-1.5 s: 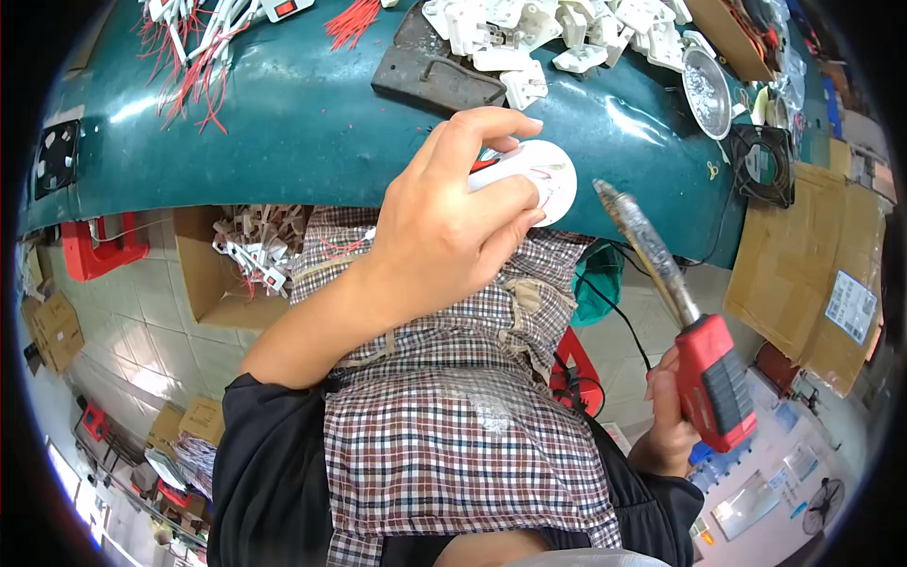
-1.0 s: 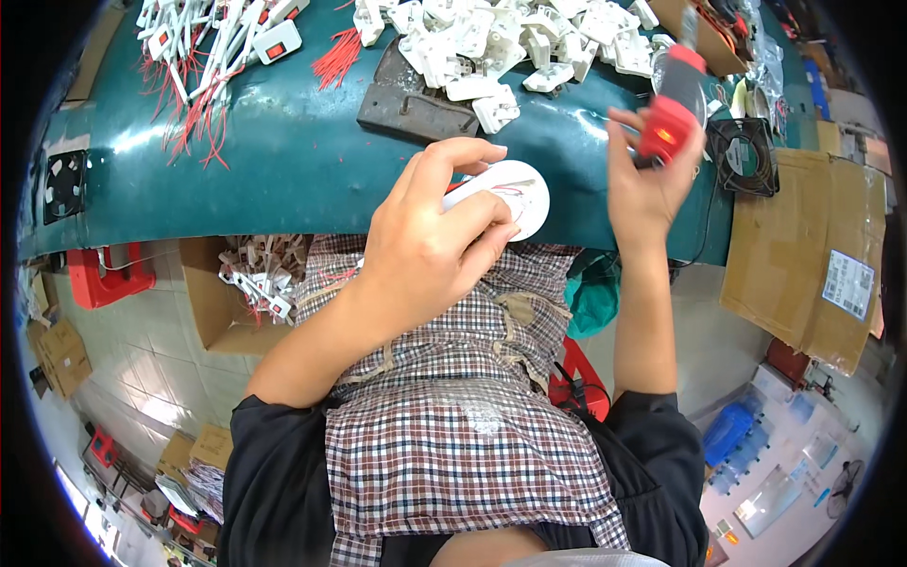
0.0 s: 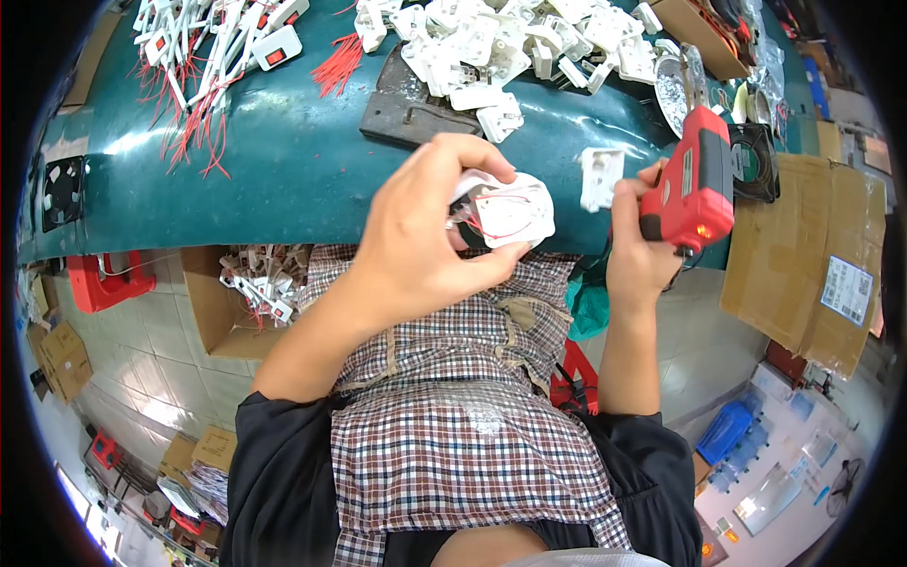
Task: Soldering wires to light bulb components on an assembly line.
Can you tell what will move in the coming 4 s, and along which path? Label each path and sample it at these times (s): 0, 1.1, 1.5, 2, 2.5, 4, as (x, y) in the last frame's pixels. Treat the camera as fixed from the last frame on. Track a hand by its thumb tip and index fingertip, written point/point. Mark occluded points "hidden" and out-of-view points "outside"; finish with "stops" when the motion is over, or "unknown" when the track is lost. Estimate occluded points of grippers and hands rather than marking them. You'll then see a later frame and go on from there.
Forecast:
red soldering gun: (696, 173) (573, 182) (597, 177) (557, 181) (607, 178) (662, 222)
white plastic plug base: (601, 177) (526, 216) (543, 210) (536, 211) (530, 212) (529, 230)
white switch housing with red wires: hidden hidden hidden (198, 53) (420, 115) (483, 223)
left hand: (507, 243)/(497, 172) (238, 92)/(230, 97) (233, 35)/(222, 32) (190, 66)/(187, 33) (373, 150)/(423, 155) (480, 240)/(503, 198)
right hand: (613, 186)/(659, 165) (537, 215)/(587, 177) (553, 211)/(595, 178) (523, 212)/(580, 173) (536, 212)/(594, 183) (530, 248)/(596, 195)

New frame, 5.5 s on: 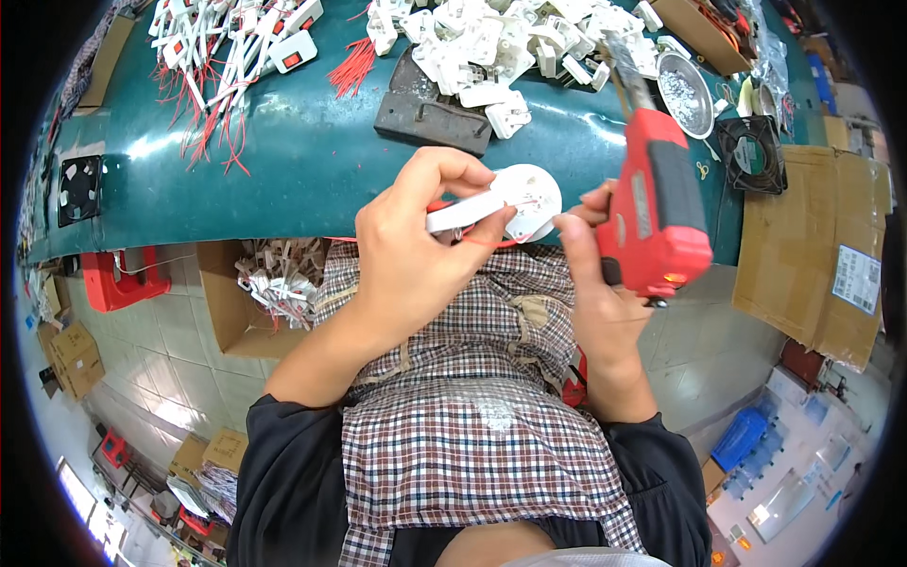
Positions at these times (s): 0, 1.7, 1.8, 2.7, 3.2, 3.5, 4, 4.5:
red soldering gun: (655, 191) (640, 354) (640, 354) (678, 354) (713, 253) (690, 228) (658, 225) (639, 226)
white switch housing with red wires: (465, 213) (490, 193) (490, 193) (493, 189) (510, 185) (507, 181) (480, 174) (479, 180)
left hand: (504, 215)/(479, 180) (504, 201)/(496, 177) (504, 201)/(496, 177) (503, 197)/(495, 173) (501, 191)/(510, 164) (497, 200)/(530, 146) (504, 213)/(519, 203) (507, 224)/(504, 214)
right hand: (567, 226)/(599, 189) (580, 379)/(591, 361) (580, 379)/(592, 361) (602, 364)/(614, 347) (572, 249)/(645, 195) (567, 237)/(620, 198) (552, 234)/(584, 208) (556, 241)/(605, 208)

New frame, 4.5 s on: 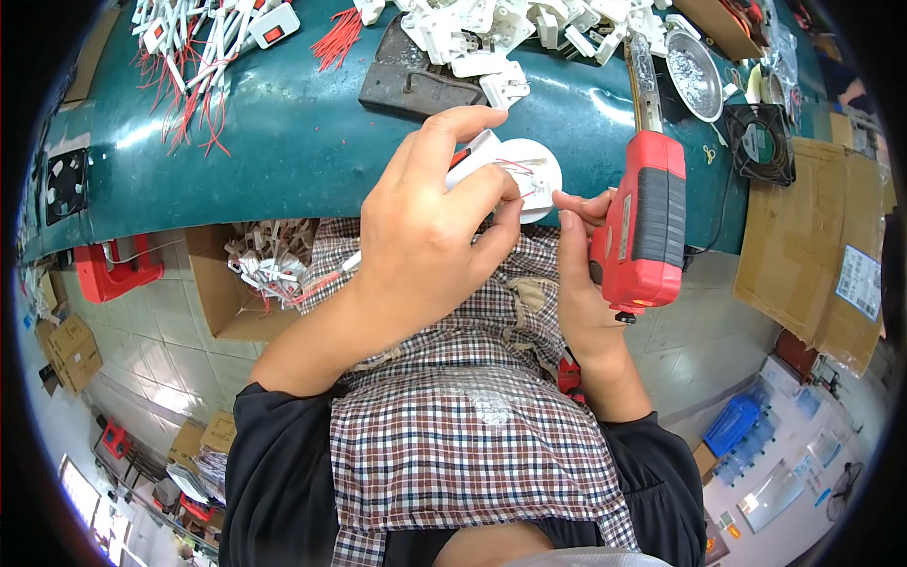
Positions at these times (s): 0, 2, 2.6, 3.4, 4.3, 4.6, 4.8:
red soldering gun: (645, 210) (677, 342) (717, 352) (638, 15) (671, 219) (606, 241) (583, 232)
white plastic plug base: (531, 190) (533, 188) (533, 186) (532, 185) (371, 153) (245, 272) (237, 269)
white switch housing with red wires: (473, 156) (491, 147) (489, 146) (484, 149) (304, 140) (214, 257) (216, 270)
white plastic plug base: hidden hidden hidden hidden (556, 178) (539, 187) (537, 184)
left hand: (503, 203)/(500, 193) (508, 199)/(503, 196) (506, 199)/(501, 196) (508, 203)/(505, 197) (378, 204)/(314, 78) (247, 298)/(234, 234) (233, 288)/(217, 244)
right hand: (556, 222)/(609, 190) (634, 353)/(646, 342) (654, 362)/(661, 352) (602, 30)/(663, 26) (561, 225)/(620, 180) (545, 221)/(589, 201) (539, 226)/(581, 204)

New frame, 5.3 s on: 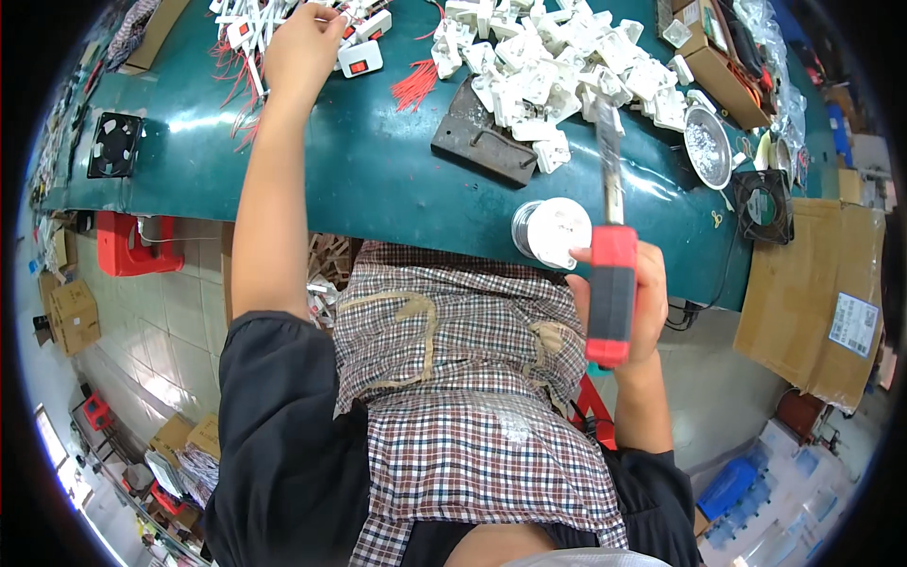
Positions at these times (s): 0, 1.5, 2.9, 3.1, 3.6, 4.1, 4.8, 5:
red soldering gun: (611, 276) (717, 239) (688, 257) (707, 271) (678, 250) (703, 281) (664, 378) (663, 372)
white switch housing with red wires: hidden (565, 226) (545, 239) (549, 241) (517, 247) (520, 244) (530, 233) (532, 232)
left hand: (345, 21)/(327, 19) (549, 253)/(554, 221) (558, 269)/(558, 218) (560, 270)/(560, 218) (547, 262)/(537, 229) (540, 242)/(527, 220) (540, 229)/(534, 214) (541, 229)/(535, 214)
right hand: (572, 278)/(610, 254) (605, 235)/(659, 202) (571, 263)/(629, 223) (582, 267)/(648, 232) (571, 272)/(623, 228) (628, 283)/(650, 256) (607, 398)/(617, 379) (606, 393)/(616, 375)

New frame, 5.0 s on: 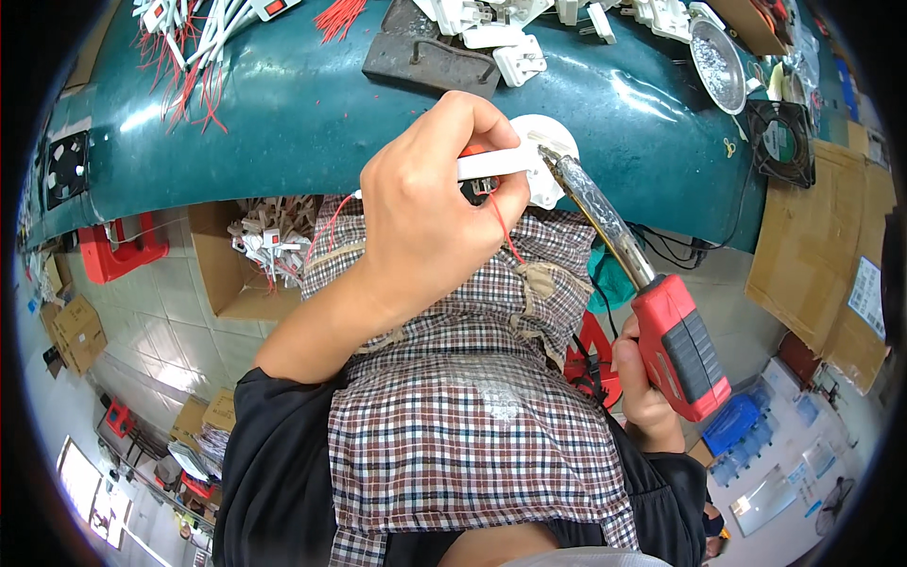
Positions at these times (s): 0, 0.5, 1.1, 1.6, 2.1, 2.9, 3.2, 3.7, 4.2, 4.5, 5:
red soldering gun: (672, 329) (668, 326) (671, 328) (682, 338) (672, 330) (660, 282) (672, 267) (664, 184) (638, 171) (643, 193) (739, 300)
white plastic plug base: (546, 180) (546, 180) (546, 180) (546, 180) (546, 180) (546, 180) (546, 180) (532, 177) (550, 160) (567, 172) (541, 163)
white switch housing with red wires: (496, 164) (497, 157) (504, 150) (506, 151) (507, 151) (507, 151) (509, 156) (495, 133) (507, 123) (524, 146) (491, 131)
left hand: (509, 159)/(496, 141) (509, 161)/(496, 143) (513, 162)/(503, 137) (516, 165)/(505, 137) (518, 164)/(507, 136) (518, 167)/(506, 135) (514, 172)/(510, 139) (499, 163)/(534, 146) (541, 175)/(525, 157) (544, 193)/(530, 173) (523, 174)/(508, 168)
right hand: (605, 351)/(617, 331) (605, 346)/(616, 332) (609, 345)/(620, 330) (612, 352)/(627, 332) (609, 343)/(620, 330) (521, 284)/(586, 228) (539, 252)/(595, 219) (552, 198)/(611, 163) (561, 200)/(616, 154) (549, 215)/(623, 179) (666, 314)/(693, 258)

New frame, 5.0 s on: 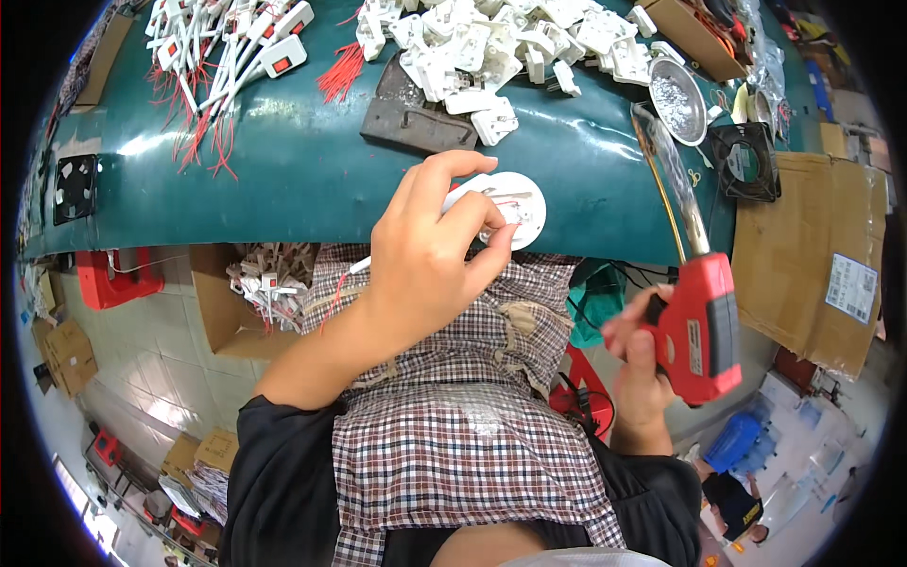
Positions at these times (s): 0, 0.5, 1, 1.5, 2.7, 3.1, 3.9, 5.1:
red soldering gun: (700, 315) (670, 373) (658, 364) (650, 370) (681, 380) (744, 309) (631, 108) (493, 161)
left hand: (498, 226)/(485, 222) (495, 234)/(483, 235) (497, 239)/(489, 234) (499, 239)/(491, 234) (498, 243)/(495, 234) (498, 243)/(491, 234) (496, 240)/(486, 232) (226, 173)/(220, 172)
right hand: (632, 336)/(655, 284) (614, 394)/(627, 367) (608, 384)/(621, 362) (614, 378)/(628, 367) (628, 385)/(642, 371) (673, 299)/(688, 282) (588, 130)/(645, 107) (506, 219)/(530, 162)

